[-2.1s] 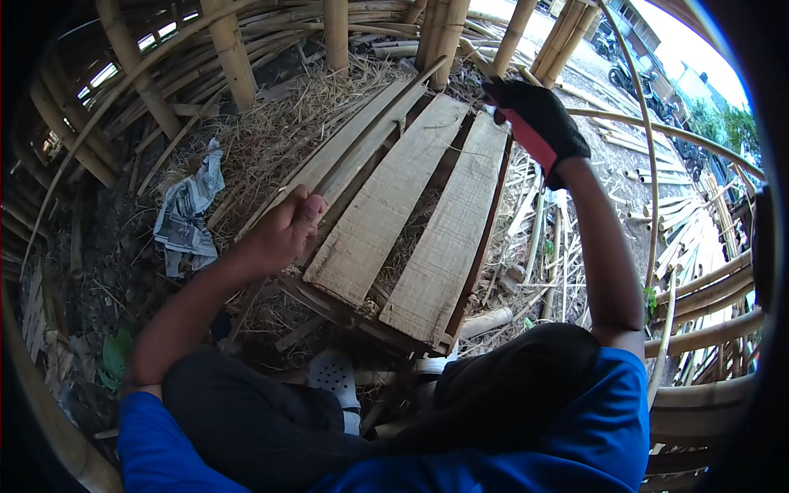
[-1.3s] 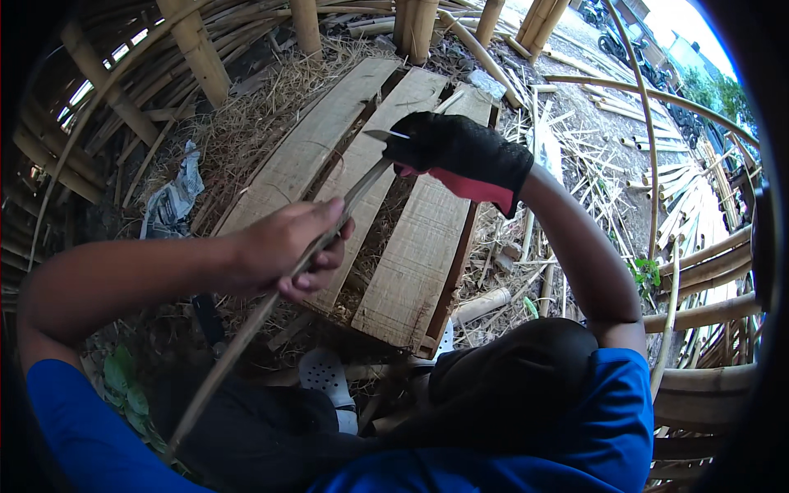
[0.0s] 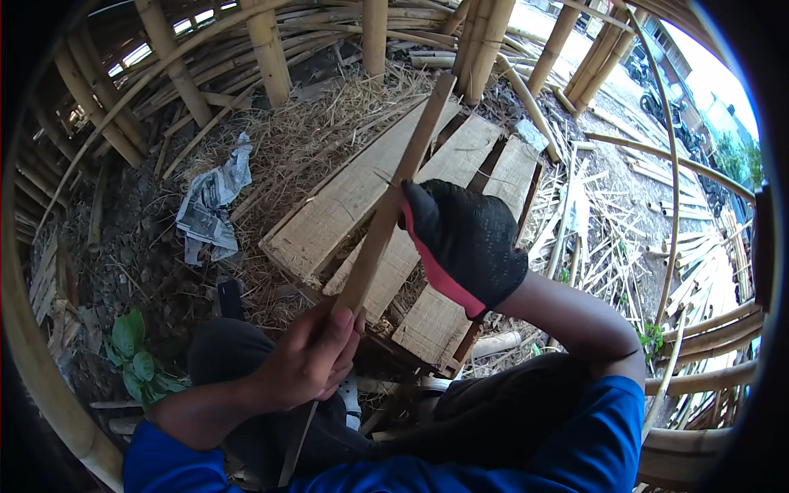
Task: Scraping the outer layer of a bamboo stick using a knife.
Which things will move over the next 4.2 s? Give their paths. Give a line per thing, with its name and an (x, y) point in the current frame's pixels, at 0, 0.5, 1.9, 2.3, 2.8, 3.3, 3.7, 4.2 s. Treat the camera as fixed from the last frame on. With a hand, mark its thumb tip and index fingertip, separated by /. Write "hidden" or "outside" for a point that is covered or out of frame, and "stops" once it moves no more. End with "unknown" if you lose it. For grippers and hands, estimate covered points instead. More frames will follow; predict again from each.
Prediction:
thin bamboo strip: (360, 281) (337, 271) (343, 276) (341, 281) (322, 268) (328, 267) (334, 273) (317, 257)
small knife: (397, 185) (345, 251) (402, 192) (363, 219) (368, 183) (355, 178) (347, 186) (332, 154)
left hand: (346, 298)/(358, 328) (313, 266)/(340, 315) (318, 287)/(336, 338) (331, 308)/(336, 332) (319, 295)/(325, 318) (324, 289)/(329, 308) (329, 295)/(331, 313) (313, 273)/(322, 297)
right hand: (400, 206)/(409, 202) (362, 258)/(374, 247) (413, 172)/(413, 155) (375, 207)/(369, 180) (386, 159)/(390, 149) (357, 141)/(392, 165) (348, 165)/(378, 171) (341, 132)/(354, 132)

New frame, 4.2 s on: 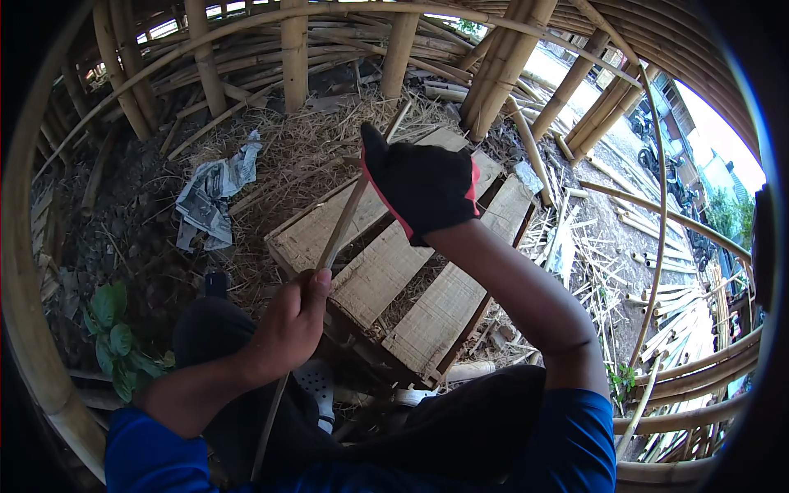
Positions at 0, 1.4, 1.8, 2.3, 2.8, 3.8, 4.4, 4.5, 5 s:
thin bamboo strip: (328, 256) (343, 277) (337, 272) (332, 272) (331, 271) (323, 258) (314, 249) stops
small knife: (357, 165) (393, 181) (383, 176) (370, 189) (375, 188) (352, 154) (306, 175) (313, 173) (346, 154)
left hand: (323, 270)/(325, 295) (331, 305)/(334, 318) (323, 300)/(323, 322) (321, 300)/(319, 322) (318, 298)/(317, 324) (317, 265)/(327, 297) (306, 257)/(316, 289) (312, 262)/(316, 291) (313, 263)/(313, 289)
right hand: (371, 147)/(380, 150) (407, 183)/(399, 216) (406, 181)/(392, 216) (391, 210)/(384, 231) (378, 200)/(383, 203) (374, 127)/(381, 113) (304, 166)/(375, 181) (311, 161)/(381, 182) (367, 170)/(369, 175)

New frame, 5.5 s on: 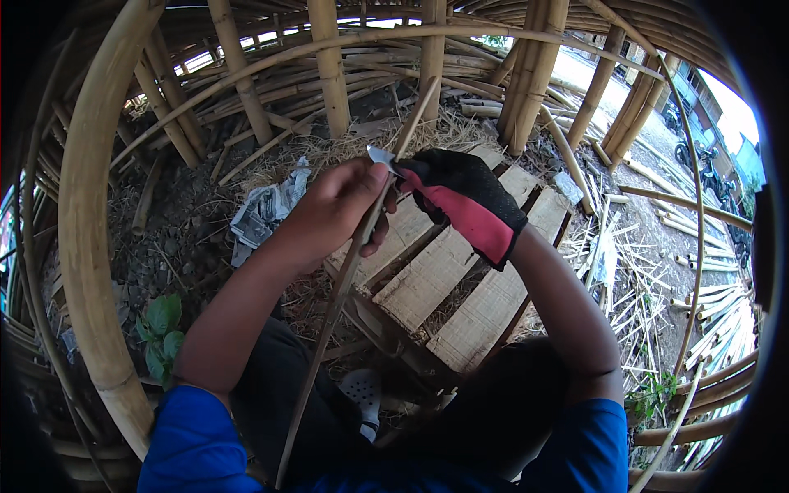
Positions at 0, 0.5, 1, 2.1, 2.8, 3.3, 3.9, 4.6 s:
thin bamboo strip: (353, 256) (337, 285) (321, 275) (340, 297) (335, 304) (340, 309) (360, 345) (347, 357)
small knife: (386, 160) (372, 162) (360, 126) (405, 197) (432, 193) (438, 250) (443, 256) (443, 256)
left hand: (385, 158)/(390, 191) (386, 159)/(396, 183) (409, 119)/(410, 165) (394, 185)/(396, 178) (386, 204)/(382, 216) (378, 202)/(380, 215) (415, 287)/(400, 250) (436, 250)/(415, 241)
right hand: (403, 170)/(404, 179) (402, 172)/(401, 170) (424, 151)/(420, 145) (422, 154)/(439, 187) (450, 157)/(466, 192) (439, 232)/(466, 235) (448, 213)/(474, 220) (470, 132)/(413, 148)

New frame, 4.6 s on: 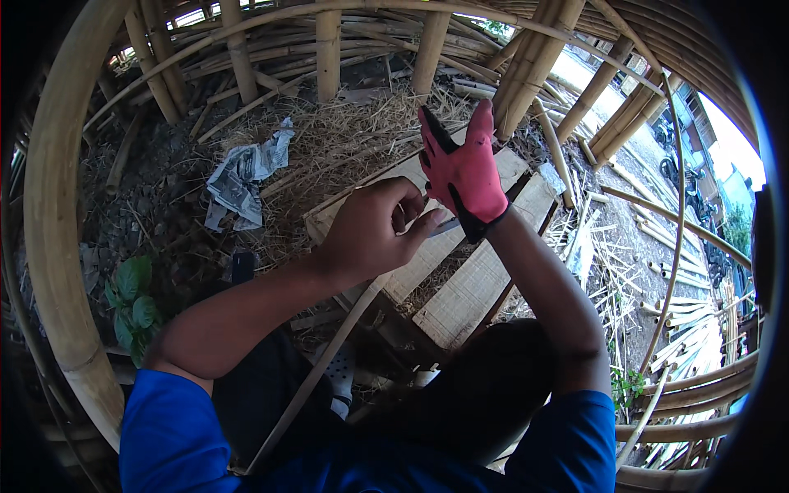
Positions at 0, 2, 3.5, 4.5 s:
left hand: (439, 219)/(416, 208) (405, 145)/(389, 138) (375, 151)/(377, 143) (360, 158)/(369, 136)
right hand: (485, 106)/(418, 114) (379, 177)/(407, 80) (356, 224)/(364, 141) (501, 98)/(362, 122)

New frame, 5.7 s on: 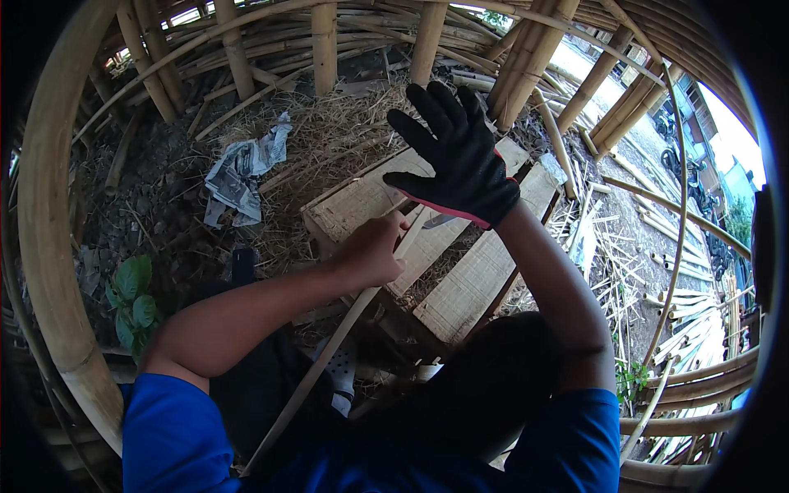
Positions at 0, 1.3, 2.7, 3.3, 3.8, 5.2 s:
thin bamboo strip: (346, 324) (330, 272) (423, 354) (543, 385) (519, 409) (421, 336)
left hand: (404, 258)/(402, 223) (382, 195)/(377, 189) (446, 222)/(434, 215) (525, 272)/(495, 261) (508, 254)/(472, 241) (420, 294)/(414, 291)
right hand: (396, 172)/(397, 109) (445, 214)/(446, 206) (447, 208)/(444, 201) (449, 200)/(449, 197) (443, 204)/(441, 203) (466, 229)/(449, 220)

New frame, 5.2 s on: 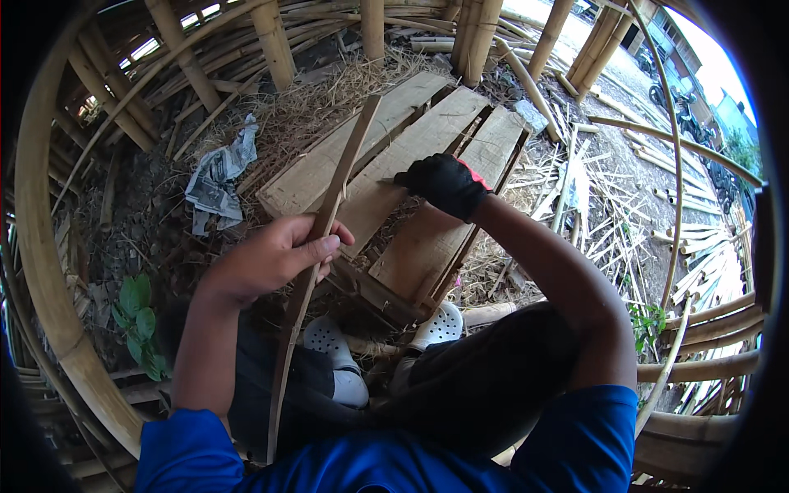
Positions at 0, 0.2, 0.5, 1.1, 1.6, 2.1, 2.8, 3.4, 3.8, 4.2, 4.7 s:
thin bamboo strip: (307, 276) (302, 279) (303, 294) (302, 272) (306, 268) (313, 269) (306, 264) (323, 269) (327, 269) (332, 271) (330, 277)
small knife: (392, 181) (415, 172) (390, 167) (327, 222) (319, 226) (338, 228) (326, 277) (329, 231) (334, 244) (328, 220) (334, 226)
left hand: (343, 243)/(346, 244) (327, 236)/(342, 236) (330, 241)/(345, 249) (301, 244)/(315, 272) (301, 243)/(318, 268) (308, 248)/(325, 272) (320, 260)/(321, 268) (313, 254)/(330, 279) (319, 256)/(333, 281) (320, 261)/(340, 281) (321, 263)/(335, 290)
right hand: (419, 179)/(401, 174) (433, 173)/(422, 167) (411, 186)/(404, 177) (332, 221)/(340, 208) (328, 234)/(334, 222) (339, 196)/(362, 231) (347, 273)/(354, 285) (349, 235)/(350, 252) (362, 245)/(347, 249) (347, 220)/(339, 239) (349, 240)/(345, 261)

